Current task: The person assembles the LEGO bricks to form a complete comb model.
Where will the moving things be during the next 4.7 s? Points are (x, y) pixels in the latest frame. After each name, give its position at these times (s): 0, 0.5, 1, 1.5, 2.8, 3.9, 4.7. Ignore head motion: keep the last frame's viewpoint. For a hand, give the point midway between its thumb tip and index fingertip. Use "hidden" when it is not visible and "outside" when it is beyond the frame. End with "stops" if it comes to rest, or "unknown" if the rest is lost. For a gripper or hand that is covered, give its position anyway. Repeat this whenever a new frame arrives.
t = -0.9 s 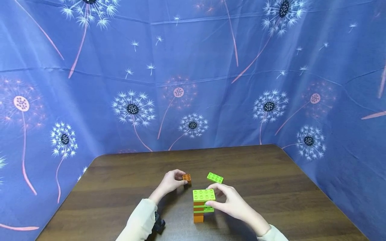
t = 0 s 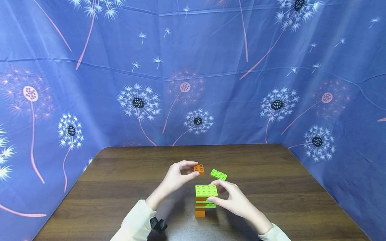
small orange square brick: (199, 169) (202, 176) (202, 184) (201, 186) (201, 187) stops
left hand: (202, 170) (204, 176) (206, 184) (205, 187) (206, 191) stops

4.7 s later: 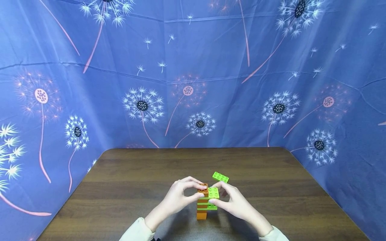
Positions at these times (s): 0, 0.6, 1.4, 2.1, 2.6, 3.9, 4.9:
right hand: (214, 197) (214, 198) (215, 198) (215, 196) (226, 186) (231, 180) (228, 179)

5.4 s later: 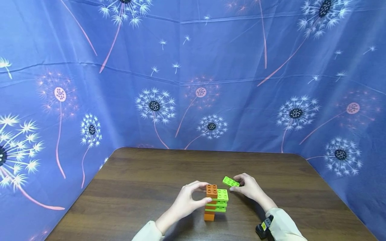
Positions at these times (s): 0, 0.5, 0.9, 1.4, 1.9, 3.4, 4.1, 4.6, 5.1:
lime green 2x4 plate: (231, 182) (231, 182) (232, 184) (236, 182) (234, 179) (223, 178) (219, 184) (218, 186) (218, 187)
right hand: (236, 185) (236, 186) (238, 187) (242, 185) (240, 181) (227, 181) (222, 187) (222, 190) (222, 192)

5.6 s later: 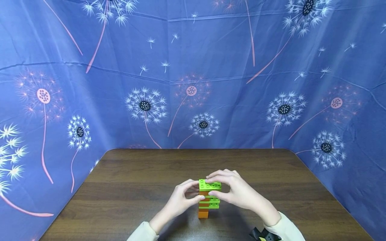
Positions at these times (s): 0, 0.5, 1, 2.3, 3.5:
small orange square brick: (204, 193) (204, 193) (204, 193) (204, 193) (205, 181)
lime green 2x4 plate: (210, 185) (210, 185) (209, 185) (210, 185) (210, 174)
left hand: (208, 192) (207, 192) (206, 192) (207, 192) (205, 182)
right hand: (211, 190) (209, 189) (209, 189) (218, 187) (220, 187)

